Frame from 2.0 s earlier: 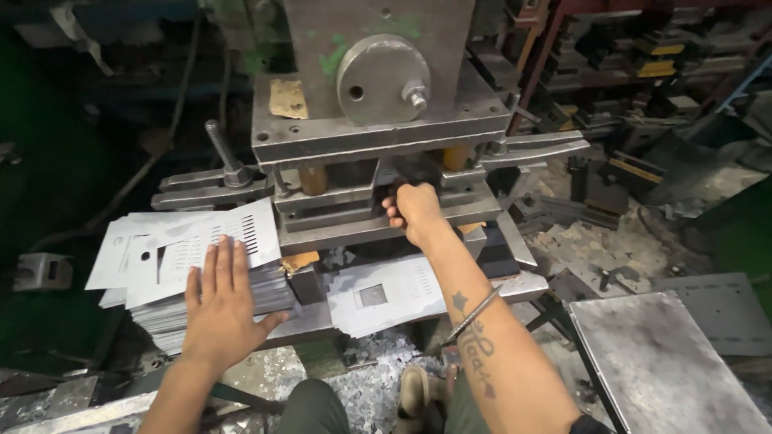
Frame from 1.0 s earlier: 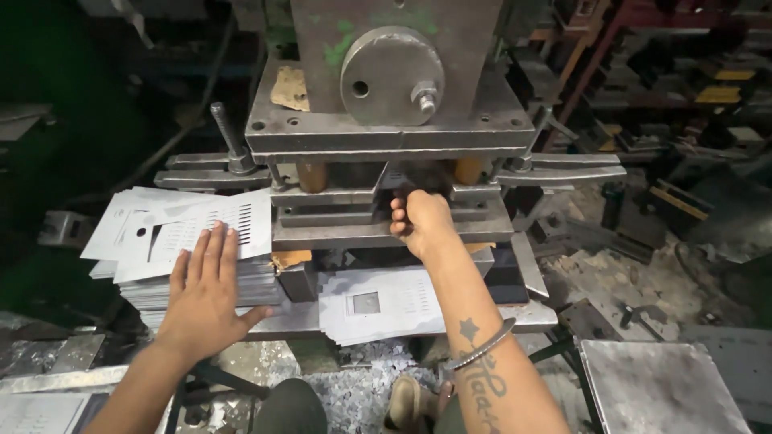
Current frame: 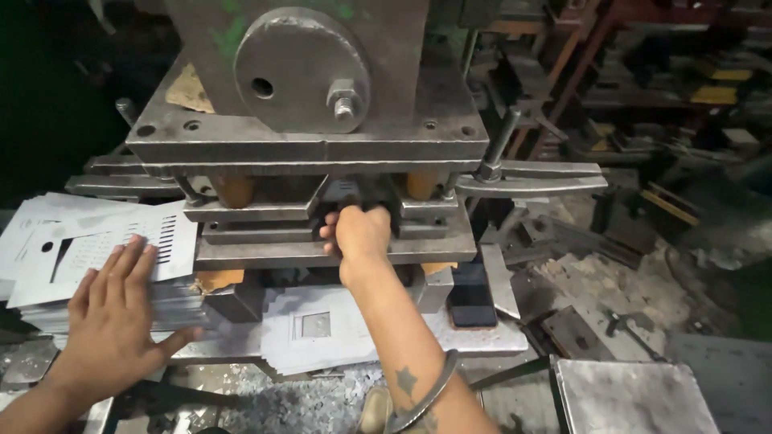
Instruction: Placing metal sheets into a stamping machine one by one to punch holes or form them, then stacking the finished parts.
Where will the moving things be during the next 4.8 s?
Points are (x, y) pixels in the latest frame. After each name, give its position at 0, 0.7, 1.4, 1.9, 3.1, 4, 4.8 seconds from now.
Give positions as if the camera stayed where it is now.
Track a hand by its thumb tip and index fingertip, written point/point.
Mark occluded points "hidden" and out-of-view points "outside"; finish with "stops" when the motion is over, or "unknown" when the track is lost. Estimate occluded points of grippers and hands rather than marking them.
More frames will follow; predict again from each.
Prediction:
slotted metal sheet with square window: (346, 193) (341, 198) (345, 200) (361, 221) (305, 347) stops
slotted metal sheet with square window: (104, 252) (104, 252) (104, 252) (104, 252) (14, 296) (292, 230) (305, 216)
left hand: (197, 331)/(141, 249) (192, 330)/(147, 253) (197, 331)/(146, 254) (191, 331)/(146, 257) (34, 320)/(49, 288) (154, 354)/(96, 270) (150, 350)/(96, 269)
right hand: (347, 213)/(338, 211) (342, 216)/(332, 220) (347, 216)/(338, 217) (363, 235)/(350, 233) (313, 391)/(306, 394) (352, 281)/(336, 292) (354, 214)/(350, 217)

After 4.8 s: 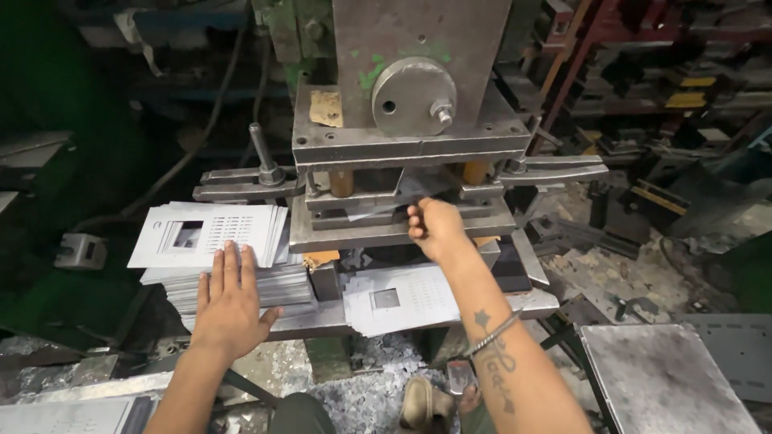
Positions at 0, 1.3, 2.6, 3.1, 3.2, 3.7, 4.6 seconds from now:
slotted metal sheet with square window: (408, 195) (424, 183) (411, 306) stops
slotted metal sheet with square window: (203, 235) (203, 235) (209, 235) (219, 214) (248, 248) (339, 300) (429, 189)
left hand: (278, 309)/(240, 247) (279, 306)/(242, 243) (256, 287)/(240, 257) (216, 233)/(214, 223) (264, 259)/(260, 253) (313, 300)/(290, 271) (280, 311)/(253, 250)
right hand: (420, 203)/(417, 205) (411, 200)/(414, 203) (431, 321)/(422, 331) (424, 353)/(414, 363) (407, 351)/(393, 359) (415, 293)/(402, 290) (414, 204)/(408, 215)

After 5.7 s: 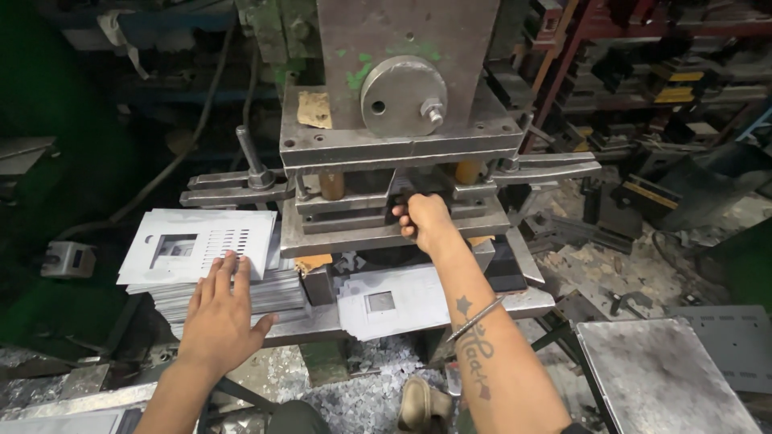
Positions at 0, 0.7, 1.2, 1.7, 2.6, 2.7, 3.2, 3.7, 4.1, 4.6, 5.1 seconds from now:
slotted metal sheet with square window: (416, 183) (414, 186) (395, 304) (395, 304) (395, 304) (395, 304) (395, 304) (395, 304) (395, 304) (395, 304) hidden
slotted metal sheet with square window: (197, 247) (197, 247) (191, 247) (331, 314) (417, 192) (415, 185) (416, 182) (414, 183) (413, 186) (395, 218) (397, 299)
left hand: (272, 317)/(241, 256) (271, 310)/(238, 256) (235, 284)/(231, 263) (367, 326)/(361, 322) (279, 314)/(237, 251) (278, 315)/(238, 252) (283, 313)/(240, 252) (281, 314)/(240, 253) (281, 313)/(239, 252) (269, 307)/(239, 253) (235, 271)/(234, 259)
right hand: (410, 204)/(403, 204) (414, 204)/(406, 202) (432, 325)/(424, 338) (316, 360)/(335, 322) (403, 213)/(393, 213) (404, 196)/(396, 203) (408, 205)/(401, 202) (407, 204)/(401, 202) (409, 207)/(404, 202) (420, 232)/(419, 243) (422, 328)/(415, 341)

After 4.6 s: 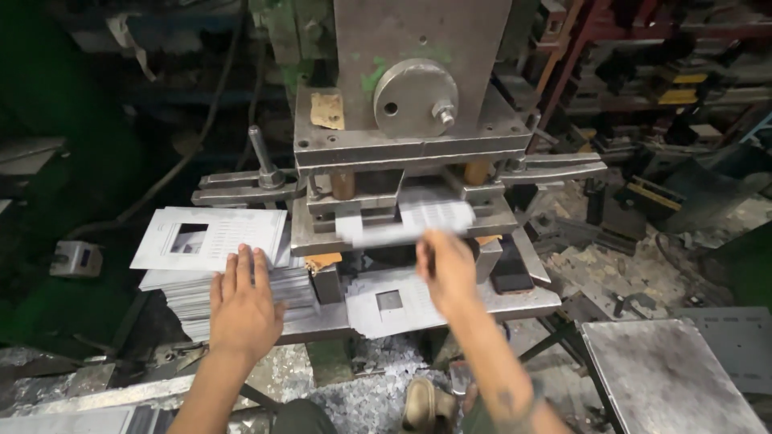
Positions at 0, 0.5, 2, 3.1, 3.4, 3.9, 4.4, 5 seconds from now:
slotted metal sheet with square window: (404, 218) (405, 298) (405, 298) (405, 298) (405, 298) (405, 298) hidden hidden
slotted metal sheet with square window: (209, 239) (213, 252) (414, 205) (425, 182) (424, 188) (405, 250) (409, 301) (409, 301)
slotted metal sheet with square window: hidden (212, 235) (212, 235) (212, 235) (212, 235) (212, 235) (218, 241) (322, 287)
left hand: (280, 303)/(252, 250) (250, 266)/(249, 255) (286, 316)/(245, 254) (289, 314)/(249, 254) (290, 312)/(249, 254) (278, 293)/(248, 256) (272, 291)/(254, 250) (387, 332)/(367, 296)
right hand: (429, 232)/(427, 243) (429, 327)/(422, 340) (414, 228)/(404, 229) (418, 203)/(413, 203) (421, 204)/(414, 203) (437, 274)/(432, 280) (408, 344)/(400, 356) (339, 336)/(349, 315)

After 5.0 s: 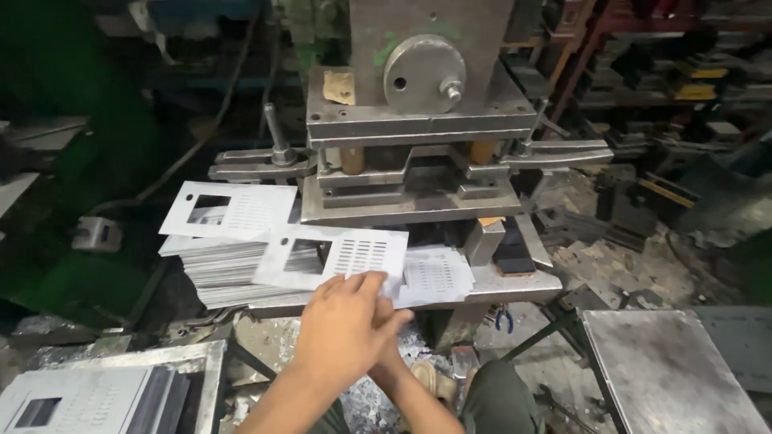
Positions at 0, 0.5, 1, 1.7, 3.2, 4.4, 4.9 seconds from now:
slotted metal sheet with square window: (330, 259) (419, 193) (430, 171) (433, 171) (418, 259) (410, 276) (410, 276)
slotted metal sheet with square window: (228, 211) (228, 211) (228, 211) (228, 211) (228, 211) (343, 251) (424, 216)
left hand: (392, 305)/(373, 271) (297, 286)/(268, 228) (303, 292)/(269, 231) (304, 294)/(268, 229) (290, 271)/(270, 238) (408, 320)/(390, 265) (305, 288)/(266, 228)
right hand: (345, 312)/(356, 293) (447, 205)/(439, 209) (414, 188)/(407, 200) (427, 191)/(419, 188) (445, 286)/(440, 297) (364, 296)/(352, 278) (440, 237)/(435, 240)

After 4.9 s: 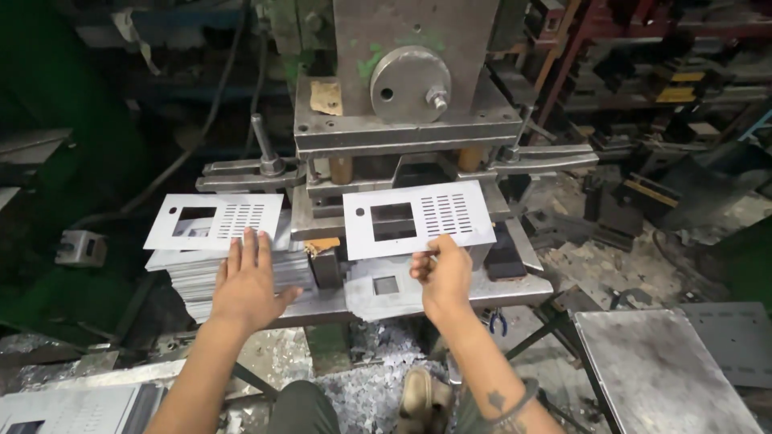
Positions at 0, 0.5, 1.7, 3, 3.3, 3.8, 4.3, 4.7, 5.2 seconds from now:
slotted metal sheet with square window: (417, 218) (405, 185) (423, 172) (409, 257) (404, 282) stops
slotted metal sheet with square window: (215, 222) (215, 222) (215, 222) (215, 222) (223, 239) (319, 230) (407, 221) (409, 189) (422, 172)
left hand: (298, 292)/(258, 232) (296, 294)/(259, 231) (298, 294)/(259, 231) (287, 285)/(259, 234) (277, 272)/(264, 259) (350, 299)/(334, 299) (272, 263)/(241, 233) (274, 292)/(241, 233) (275, 292)/(241, 236)
right hand: (434, 239)/(428, 242) (431, 203)/(424, 205) (418, 192)/(408, 190) (439, 281)/(434, 289) (426, 318)/(419, 331) (322, 343)/(336, 299) (450, 226)/(438, 223) (414, 223)/(403, 224) (423, 188)/(413, 188)

